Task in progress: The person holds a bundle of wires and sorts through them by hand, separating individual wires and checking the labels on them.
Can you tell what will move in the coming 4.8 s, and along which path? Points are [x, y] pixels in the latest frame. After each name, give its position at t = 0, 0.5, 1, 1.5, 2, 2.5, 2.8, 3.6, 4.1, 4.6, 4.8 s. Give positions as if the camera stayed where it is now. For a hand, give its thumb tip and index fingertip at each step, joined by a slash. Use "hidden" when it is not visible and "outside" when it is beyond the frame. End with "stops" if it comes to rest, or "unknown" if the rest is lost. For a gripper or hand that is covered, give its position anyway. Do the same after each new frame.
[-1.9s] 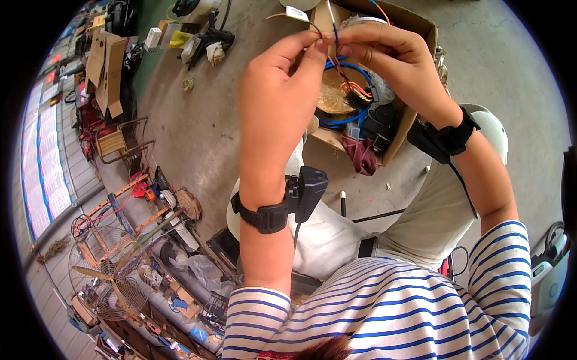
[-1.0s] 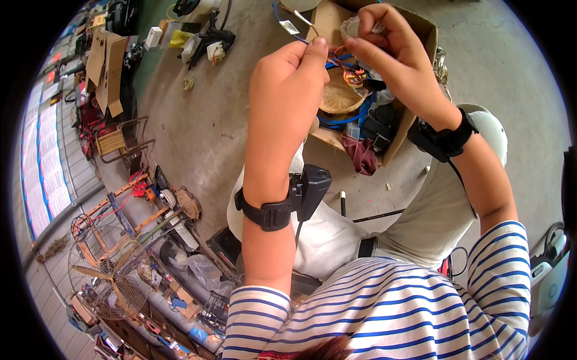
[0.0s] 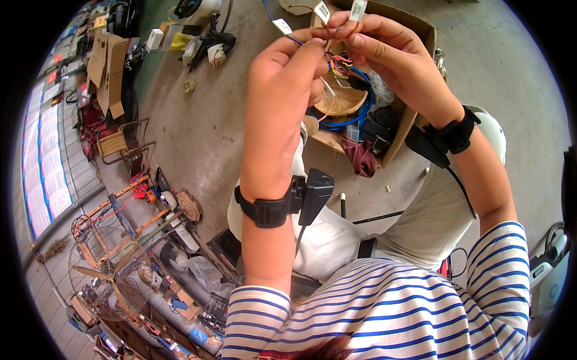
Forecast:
multicolored wire harness with white labels and black connector: [339, 61] [350, 72] [350, 71] [357, 82] [346, 91] [346, 71] [346, 94] [349, 75] [356, 78] [362, 66] [357, 64]
left hand: [323, 41]/[331, 37] [333, 53]/[332, 38] [334, 43]/[336, 27] [310, 39]/[323, 21] [305, 48]/[323, 49] [313, 54]/[325, 56] [307, 56]/[336, 38] [326, 56]/[338, 49] [335, 56]/[348, 54] [345, 42]/[350, 46] [338, 35]/[344, 40]
right hand: [360, 39]/[342, 34] [350, 46]/[334, 36] [350, 35]/[333, 19] [351, 50]/[331, 39] [341, 76]/[330, 50] [343, 76]/[340, 72] [349, 72]/[331, 64] [345, 47]/[332, 35] [350, 43]/[329, 22] [367, 30]/[348, 11] [367, 33]/[348, 12]

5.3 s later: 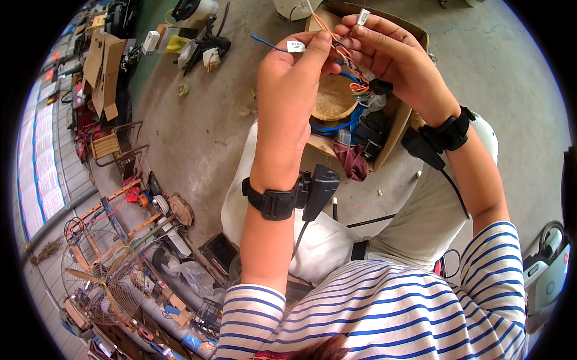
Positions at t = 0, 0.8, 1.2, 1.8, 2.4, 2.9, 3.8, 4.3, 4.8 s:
multicolored wire harness with white labels and black connector: [352, 67] [359, 76] [363, 71] [356, 67] [367, 67] [334, 53] [292, 129] [299, 143] [306, 85]
left hand: [327, 33]/[332, 40] [347, 47]/[340, 49] [346, 54]/[350, 44] [326, 55]/[324, 44] [342, 46]/[339, 55] [315, 50]/[315, 59] [302, 135]/[306, 135] [300, 147]/[304, 151] [307, 96]/[304, 98]
right hand: [367, 29]/[345, 22] [361, 35]/[343, 23] [356, 35]/[341, 30] [357, 35]/[340, 26] [373, 31]/[354, 26] [343, 58]/[324, 61] [316, 130]/[313, 127] [307, 139]/[311, 145] [314, 91]/[313, 94]

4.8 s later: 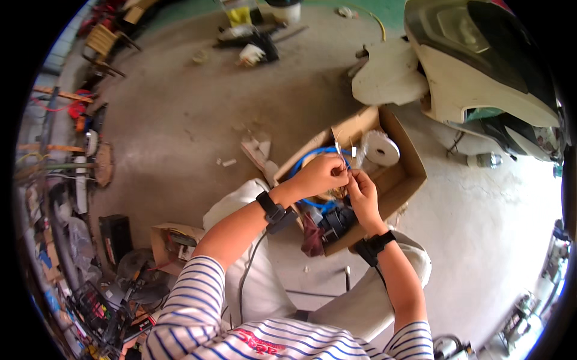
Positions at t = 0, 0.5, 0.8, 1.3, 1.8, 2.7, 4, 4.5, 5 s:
multicolored wire harness with white labels and black connector: [347, 167] [398, 172] [400, 181] [355, 168] [357, 155] [380, 154] [366, 149] [368, 148] [373, 156]
left hand: [345, 178]/[339, 176] [379, 199]/[374, 193] [391, 188]/[385, 190] [359, 150]/[362, 158] [348, 155]/[347, 164] [375, 158]/[371, 160] [344, 141]/[350, 142] [364, 153]/[364, 146] [371, 134]/[373, 138]
right hand: [348, 176]/[344, 176] [390, 204]/[387, 194] [406, 197]/[401, 190] [372, 155]/[371, 168] [363, 160]/[354, 169] [381, 162]/[373, 170] [375, 154]/[367, 150] [369, 154]/[361, 152] [380, 150]/[378, 145]

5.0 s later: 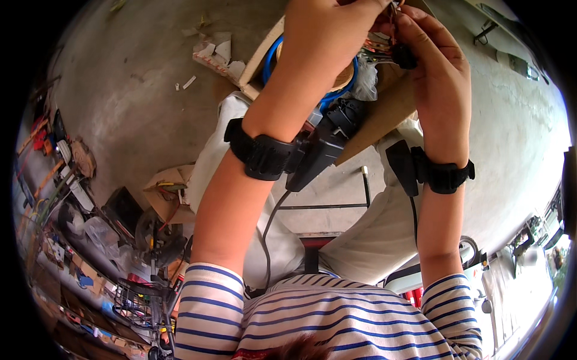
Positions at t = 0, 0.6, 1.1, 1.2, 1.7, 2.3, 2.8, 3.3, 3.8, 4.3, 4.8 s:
multicolored wire harness with white labels and black connector: [394, 31] [387, 50] [364, 45] [365, 25] [355, 21] [363, 43] [366, 44] [367, 73] [370, 80] [348, 71] [338, 84]
left hand: outside outside [359, 32]/[353, 20] [360, 36]/[351, 22] [353, 30]/[333, 22] [355, 21]/[354, 21] outside/[293, 11] [347, 28]/[341, 35] [361, 78]/[359, 70] [338, 89]/[345, 78] [332, 53]/[334, 38]
right hand: [409, 21]/[402, 12] [407, 23]/[417, 13] [377, 40]/[385, 34] [379, 40]/[387, 33] [392, 32]/[392, 30] [426, 46]/[420, 56] [431, 55]/[429, 63] [425, 65]/[425, 82] [406, 73]/[398, 76] [400, 71]/[391, 71] [358, 67]/[350, 60]

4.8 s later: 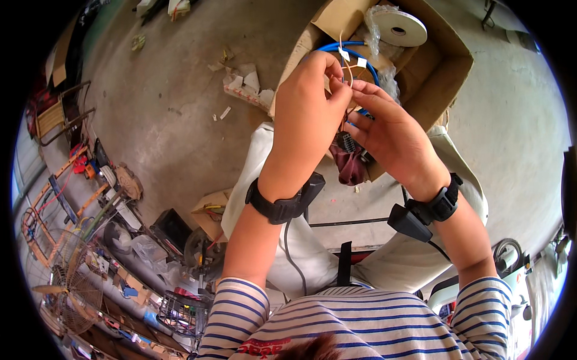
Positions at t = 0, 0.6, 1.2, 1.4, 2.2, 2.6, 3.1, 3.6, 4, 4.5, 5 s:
multicolored wire harness with white labels and black connector: [347, 112] [356, 89] [410, 76] [433, 71] [410, 75] [404, 68] [404, 67] [379, 66] [401, 52] [413, 83] [405, 70]
left hand: [337, 84]/[336, 69] [337, 68]/[347, 48] [372, 48]/[374, 31] [398, 46]/[395, 34] [398, 64]/[371, 20] [399, 81]/[399, 56] [402, 60]/[395, 38] [354, 33]/[349, 16] [416, 60]/[390, 27] [407, 64]/[407, 30] [394, 49]/[390, 28]
right hand: [361, 94]/[355, 87] [365, 104]/[369, 64] [425, 71]/[431, 32] [446, 62]/[438, 31] [418, 71]/[416, 67] [419, 61]/[408, 44] [408, 68]/[406, 31] [410, 59]/[401, 42] [422, 55]/[409, 48] [437, 56]/[427, 46] [444, 56]/[434, 47]

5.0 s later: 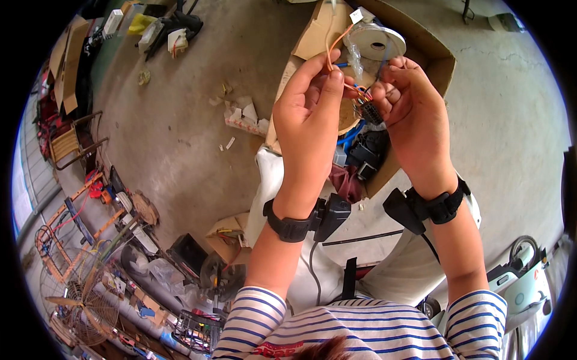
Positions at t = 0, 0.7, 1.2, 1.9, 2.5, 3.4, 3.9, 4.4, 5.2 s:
multicolored wire harness with white labels and black connector: [361, 93] [361, 96] [335, 76] [342, 83] [355, 98] [366, 91] [370, 91] [375, 95] [384, 94]
left hand: [344, 75]/[340, 54] [352, 92]/[354, 57] [319, 72]/[278, 37] [330, 76]/[293, 26] [349, 79]/[315, 45] [320, 59]/[304, 41] [333, 77]/[268, 27] [356, 84]/[287, 33] [357, 90]/[361, 72]
right hand: [399, 67]/[388, 61] [394, 67]/[380, 50] [359, 86]/[346, 71] [353, 79]/[338, 83] [367, 70]/[347, 77] [379, 57]/[358, 87] [384, 67]/[363, 80] [388, 72]/[368, 78] [404, 73]/[386, 75]

